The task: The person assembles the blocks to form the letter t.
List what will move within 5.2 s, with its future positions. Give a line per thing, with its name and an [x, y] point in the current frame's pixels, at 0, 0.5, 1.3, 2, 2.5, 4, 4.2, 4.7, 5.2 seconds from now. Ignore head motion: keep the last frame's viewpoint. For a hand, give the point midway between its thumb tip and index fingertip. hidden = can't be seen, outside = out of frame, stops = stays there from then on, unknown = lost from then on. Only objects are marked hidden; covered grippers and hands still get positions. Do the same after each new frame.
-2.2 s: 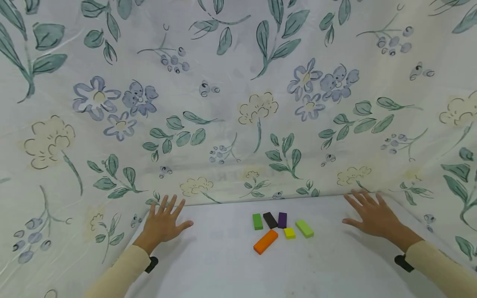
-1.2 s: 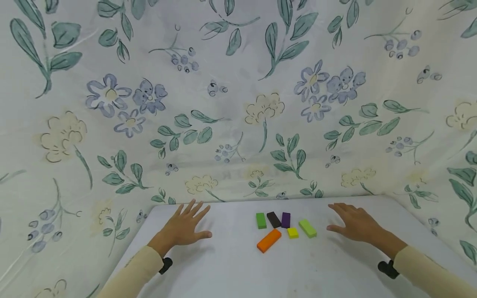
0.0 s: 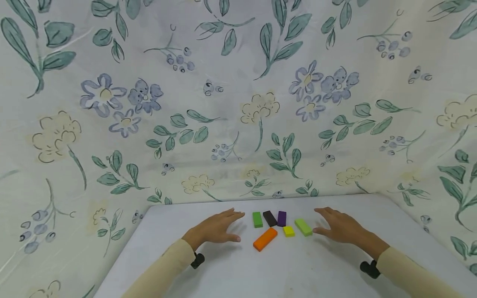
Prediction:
orange block: [265, 239] [265, 239] [265, 239] [267, 239] [268, 240] [272, 263] [273, 271] stops
left hand: [238, 227] [248, 231] [259, 239] [266, 243] [266, 243] [270, 264] [272, 276] stops
right hand: [309, 222] [303, 223] [297, 225] [299, 228] [298, 229] [295, 222] [293, 222] [294, 220] [291, 217]

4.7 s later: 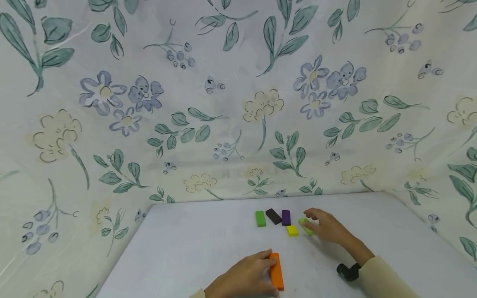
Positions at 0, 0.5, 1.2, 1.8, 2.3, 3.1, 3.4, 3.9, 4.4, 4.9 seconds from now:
light lime-green block: [306, 226] [307, 228] [306, 226] [306, 226] [306, 226] [309, 228] [309, 228] [302, 226] [291, 231] [285, 239]
right hand: [298, 220] [294, 217] [297, 226] [301, 227] [302, 229] [307, 231] [307, 230] [299, 229] [288, 235] [282, 242]

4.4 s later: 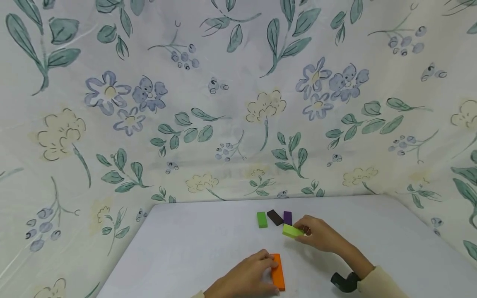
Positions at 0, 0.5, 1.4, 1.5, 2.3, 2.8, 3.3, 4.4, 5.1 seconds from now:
light lime-green block: [293, 232] [286, 240] [284, 250] stops
right hand: [289, 236] [283, 242] [282, 253] stops

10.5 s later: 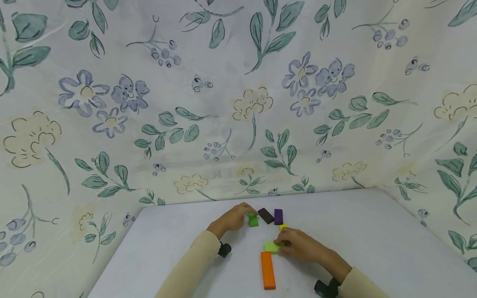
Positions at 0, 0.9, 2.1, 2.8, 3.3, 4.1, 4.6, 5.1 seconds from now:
green block: [253, 220] [251, 222] [248, 233] [253, 243] [254, 246] [254, 248] stops
left hand: [244, 217] [245, 222] [241, 236] [246, 246] [248, 248] [248, 251] [249, 252] [254, 257]

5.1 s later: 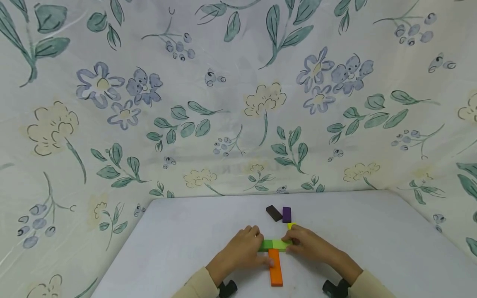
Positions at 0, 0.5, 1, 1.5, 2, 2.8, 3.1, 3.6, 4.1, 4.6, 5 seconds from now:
left hand: [263, 254] [263, 255] [273, 240] [266, 217] [268, 208] [267, 209] [268, 211] [269, 215] stops

